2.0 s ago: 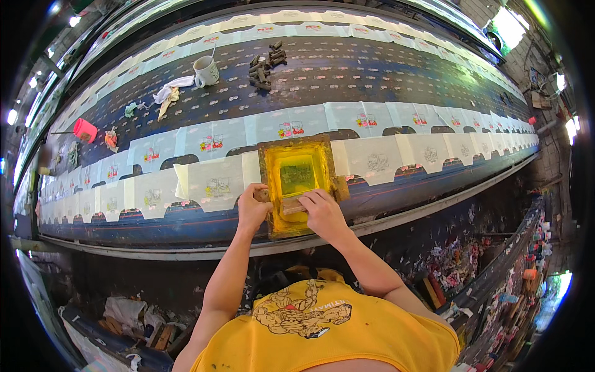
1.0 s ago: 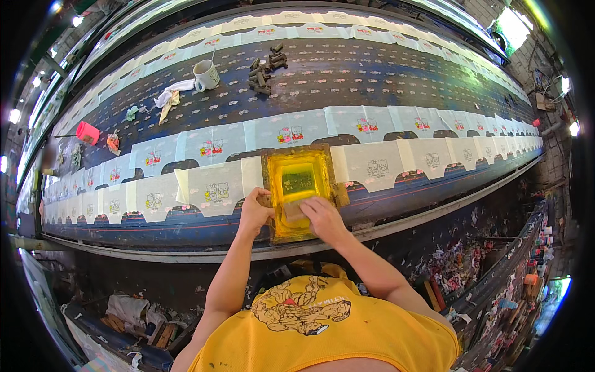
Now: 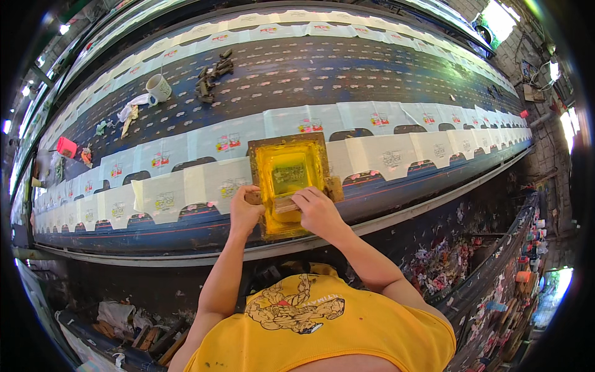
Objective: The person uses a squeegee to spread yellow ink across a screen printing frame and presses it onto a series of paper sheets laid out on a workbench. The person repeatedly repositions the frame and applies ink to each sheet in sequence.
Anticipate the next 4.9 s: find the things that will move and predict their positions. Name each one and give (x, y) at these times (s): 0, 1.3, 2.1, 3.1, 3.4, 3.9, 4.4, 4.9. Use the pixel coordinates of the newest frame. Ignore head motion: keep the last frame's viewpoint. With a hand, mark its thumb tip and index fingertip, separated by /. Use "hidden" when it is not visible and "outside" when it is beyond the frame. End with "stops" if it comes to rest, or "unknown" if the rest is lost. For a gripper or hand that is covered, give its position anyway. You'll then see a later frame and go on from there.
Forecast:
yellow-inked screen printing frame: (291, 184) (322, 184) (330, 178) (387, 172) (388, 171) (390, 172) (396, 167) (436, 160)
wooden squeegee: (291, 203) (326, 193) (336, 191) (398, 181) (401, 189) (387, 150) (405, 177) (444, 167)
left hand: (262, 208)/(257, 191) (296, 204)/(291, 188) (305, 199)/(299, 183) (371, 190)/(364, 174) (371, 190)/(364, 173) (371, 189)/(365, 173) (380, 184)/(375, 170) (425, 174)/(420, 162)
right hand: (304, 209)/(295, 200) (337, 199)/(329, 190) (349, 196)/(342, 187) (405, 187)/(401, 178) (410, 194)/(405, 186) (394, 156)/(391, 149) (414, 185)/(410, 174) (449, 171)/(447, 164)

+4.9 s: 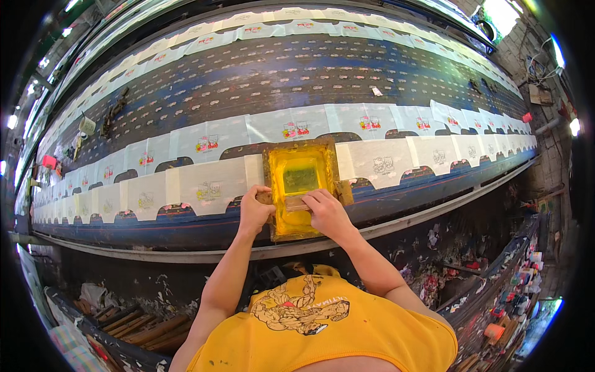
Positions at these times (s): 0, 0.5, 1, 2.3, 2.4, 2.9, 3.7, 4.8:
yellow-inked screen printing frame: (301, 189) (304, 191) (304, 190) (381, 179) (381, 179) (381, 177) (392, 173) (437, 167)
wooden squeegee: (300, 202) (304, 203) (300, 180) (391, 192) (390, 191) (386, 182) (402, 186) (450, 182)
left hand: (273, 209)/(268, 192) (275, 210)/(269, 194) (274, 209)/(270, 191) (359, 197)/(354, 180) (359, 197)/(354, 180) (360, 195)/(355, 179) (373, 193)/(367, 175) (425, 182)/(420, 166)
right hand: (312, 208)/(304, 199) (315, 209)/(308, 200) (311, 187)/(305, 179) (398, 197)/(394, 189) (397, 197)/(394, 188) (393, 188)/(391, 181) (409, 190)/(408, 185) (455, 187)/(454, 180)

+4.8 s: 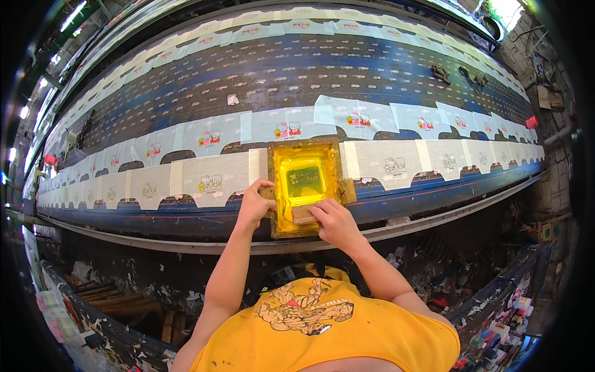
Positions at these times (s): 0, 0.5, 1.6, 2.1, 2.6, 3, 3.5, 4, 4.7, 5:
yellow-inked screen printing frame: (306, 188) (306, 188) (392, 178) (392, 178) (393, 179) (391, 179) (418, 171) (444, 171) stops
wooden squeegee: (307, 213) (298, 164) (398, 190) (401, 193) (391, 166) (398, 194) (430, 189) (456, 186) (458, 187) (453, 180)
left hand: (275, 207)/(273, 186) (277, 207)/(275, 188) (370, 195)/(365, 177) (370, 196)/(365, 178) (371, 196)/(366, 179) (371, 195)/(365, 180) (399, 188)/(394, 175) (430, 184)/(426, 172) stops
right hand: (321, 220)/(313, 210) (309, 167)/(304, 163) (407, 196)/(403, 188) (409, 200)/(405, 190) (400, 169)/(398, 165) (406, 201)/(402, 192) (438, 196)/(435, 185) (462, 191)/(460, 183) (463, 192)/(462, 185) (458, 185)/(457, 179)

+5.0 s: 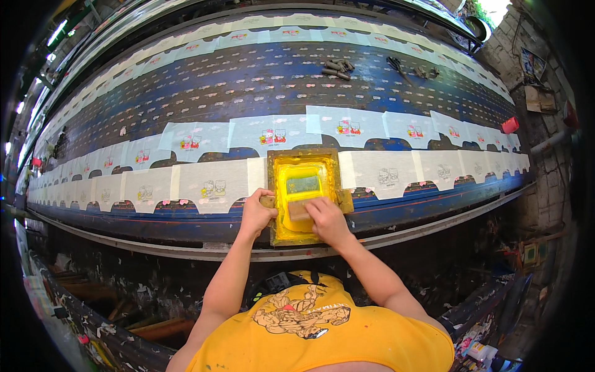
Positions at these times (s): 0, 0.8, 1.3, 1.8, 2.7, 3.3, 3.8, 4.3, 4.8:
yellow-inked screen printing frame: (305, 196) (306, 195) (380, 188) (386, 188) (387, 189) (399, 182) (440, 181) stops
wooden squeegee: (304, 208) (307, 212) (386, 203) (393, 203) (386, 169) (406, 195) (448, 190) (449, 190) (450, 196)
left hand: (275, 213)/(272, 196) (278, 212)/(274, 197) (356, 205)/(352, 189) (365, 203)/(360, 187) (365, 204)/(361, 189) (378, 198)/(374, 183) (427, 194)/(422, 180) stops
right hand: (315, 216)/(309, 208) (321, 220)/(314, 210) (397, 209)/(391, 200) (402, 208)/(397, 200) (393, 170)/(389, 165) (414, 202)/(411, 194) (453, 194)/(451, 188) (454, 194)/(452, 188) (455, 200)/(454, 195)

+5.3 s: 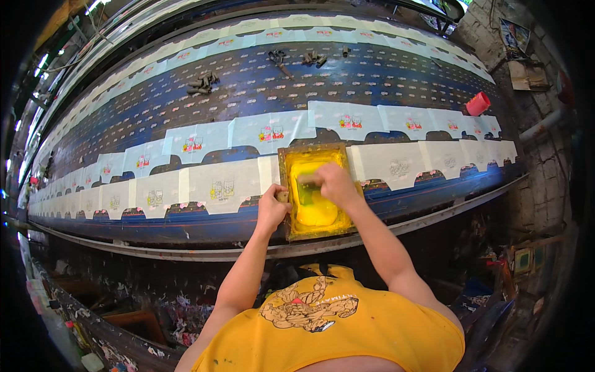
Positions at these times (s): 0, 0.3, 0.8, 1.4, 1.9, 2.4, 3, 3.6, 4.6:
yellow-inked screen printing frame: (316, 191) (317, 190) (385, 179) (396, 181) (397, 181) (398, 180) (435, 170) (448, 171) (448, 171)
wooden squeegee: (312, 178) (318, 205) (393, 194) (405, 193) (406, 194) (402, 189) (441, 183) (455, 182) (446, 154)
left hand: (289, 206)/(285, 190) (291, 207)/(286, 191) (364, 196)/(358, 181) (377, 195)/(371, 180) (377, 197)/(371, 183) (379, 196)/(372, 182) (420, 186)/(416, 173) (436, 183)/(431, 171) (438, 182)/(431, 172)
right hand: (324, 184)/(318, 179) (332, 212)/(323, 203) (401, 198)/(397, 190) (413, 198)/(409, 189) (415, 200)/(410, 192) (408, 194)/(405, 187) (448, 188)/(445, 181) (460, 186)/(457, 180) (450, 159)/(449, 154)

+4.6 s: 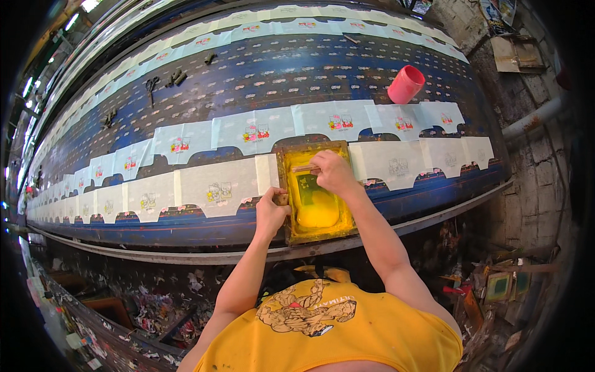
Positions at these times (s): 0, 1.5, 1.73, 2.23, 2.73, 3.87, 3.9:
yellow-inked screen printing frame: (316, 192) (395, 180) (395, 179) (397, 179) (397, 179) (446, 172) (446, 172)
wooden squeegee: (308, 168) (404, 193) (404, 193) (399, 179) (401, 196) (456, 186) (456, 186)
left hand: (289, 208)/(283, 193) (376, 196)/(369, 180) (376, 196)/(370, 180) (377, 197)/(371, 181) (378, 198)/(371, 182) (435, 184)/(429, 172) (434, 184)/(428, 172)
right hand: (319, 174)/(313, 168) (413, 197)/(408, 190) (413, 198)/(409, 191) (407, 185)/(404, 177) (409, 200)/(405, 192) (461, 189)/(459, 183) (461, 189)/(459, 183)

